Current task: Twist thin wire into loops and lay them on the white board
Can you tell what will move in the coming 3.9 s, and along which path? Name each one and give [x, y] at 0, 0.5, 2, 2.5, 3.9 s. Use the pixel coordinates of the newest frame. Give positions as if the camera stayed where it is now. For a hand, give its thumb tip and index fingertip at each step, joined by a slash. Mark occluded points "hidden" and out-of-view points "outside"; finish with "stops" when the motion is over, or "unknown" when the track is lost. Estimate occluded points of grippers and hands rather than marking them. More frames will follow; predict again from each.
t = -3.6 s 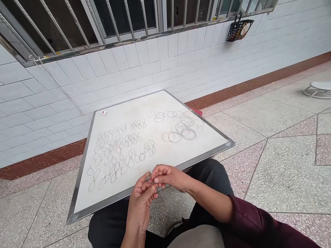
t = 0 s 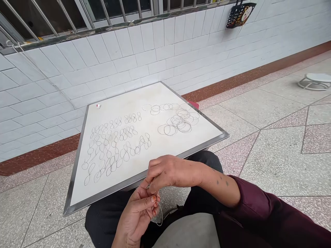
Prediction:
thin wire twisted into a figure-eight: [157, 207] [159, 208] [146, 189] [142, 187] [145, 185]
left hand: [158, 196]/[156, 190] [160, 197]/[159, 183] [148, 189]/[141, 172] [142, 185]/[132, 172] [144, 183]/[137, 172]
right hand: [154, 189]/[152, 196] [154, 193]/[150, 192] [149, 200]/[149, 184] [143, 189]/[146, 193] [145, 188]/[148, 190]

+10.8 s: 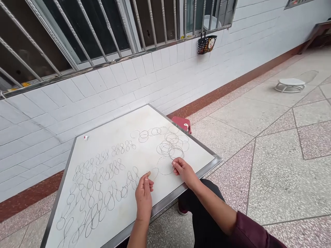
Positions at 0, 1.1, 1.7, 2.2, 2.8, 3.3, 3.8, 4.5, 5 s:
thin wire loop: [154, 174] [145, 196] [141, 215] [125, 241] [128, 246] outside outside outside outside
round coil of thin wire: [166, 165] [160, 172] [159, 174] stops
left hand: [147, 177]/[151, 174] [139, 195]/[145, 192] [124, 216]/[135, 209] [107, 246]/[120, 234] outside/[125, 244] outside outside outside outside
right hand: [173, 162]/[174, 166] [167, 167]/[168, 169] [147, 197]/[145, 194] [135, 228]/[131, 230] [135, 236]/[128, 233] [136, 240]/[126, 242] [136, 245]/outside outside outside

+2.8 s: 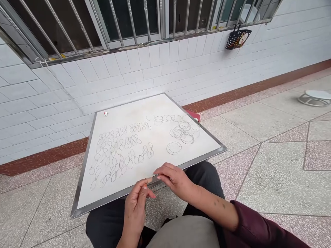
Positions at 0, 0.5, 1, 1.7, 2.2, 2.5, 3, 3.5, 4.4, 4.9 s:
thin wire loop: [155, 180] [154, 181] [154, 184] [157, 191] [156, 196] [157, 198] [159, 202] [163, 204] [154, 194] [153, 189]
left hand: [146, 185]/[151, 181] [147, 183]/[154, 185] [151, 185]/[156, 197] [154, 190]/[162, 198] [155, 193]/[163, 204] [158, 195]/[163, 200] [157, 199]/[158, 187] [156, 195]/[151, 181] [147, 191]/[141, 178] [146, 187]/[139, 177]
right hand: [159, 176]/[154, 174] [161, 177]/[154, 178] [161, 181]/[156, 185] [158, 189]/[157, 189] [159, 195]/[154, 196] [159, 195]/[157, 198] [158, 198]/[157, 200] [154, 193]/[154, 194] [162, 184]/[158, 186] [163, 185]/[159, 189]

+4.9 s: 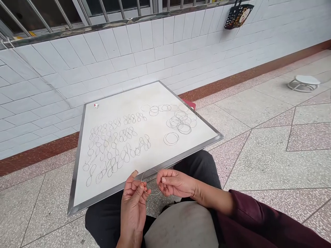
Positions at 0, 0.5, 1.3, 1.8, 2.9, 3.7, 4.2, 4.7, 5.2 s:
thin wire loop: [151, 184] [152, 184] [159, 192] [159, 197] [156, 195] [154, 190] [156, 188] stops
left hand: [144, 183]/[136, 172] [146, 184]/[135, 174] [158, 189]/[148, 175] [159, 191]/[152, 177] [155, 195]/[151, 175] [154, 191]/[148, 173] [155, 189]/[150, 172] [156, 188]/[152, 170] [158, 187]/[147, 171]
right hand: [161, 180]/[158, 183] [158, 188]/[150, 181] [161, 195]/[152, 189] [160, 194]/[155, 193] [155, 195]/[156, 194] [155, 189]/[154, 191] [156, 187]/[158, 189] [157, 182]/[160, 186] [158, 188]/[156, 188]

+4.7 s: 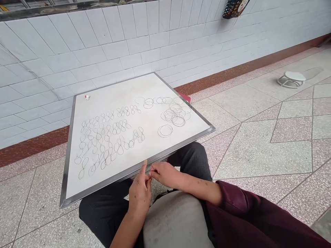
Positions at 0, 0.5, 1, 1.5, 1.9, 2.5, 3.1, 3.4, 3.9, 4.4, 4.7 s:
thin wire loop: [149, 175] [148, 177] [148, 179] [147, 178] [148, 181] [148, 182] [148, 181] [149, 181] [149, 180] [147, 178] [147, 178]
left hand: [149, 178]/[145, 162] [150, 178]/[140, 163] [150, 179]/[140, 163] [148, 179]/[138, 164] [149, 180]/[141, 167] [149, 182]/[142, 167] [149, 180]/[142, 168] [149, 179]/[142, 166] stops
right hand: [150, 173]/[153, 177] [151, 179]/[149, 179] [148, 179]/[147, 176] [146, 178]/[145, 174] [147, 181]/[149, 176] [147, 182]/[150, 178] [148, 181]/[149, 180] [147, 179]/[150, 180] [149, 178]/[150, 178] [149, 179]/[150, 179] [149, 183]/[150, 181]

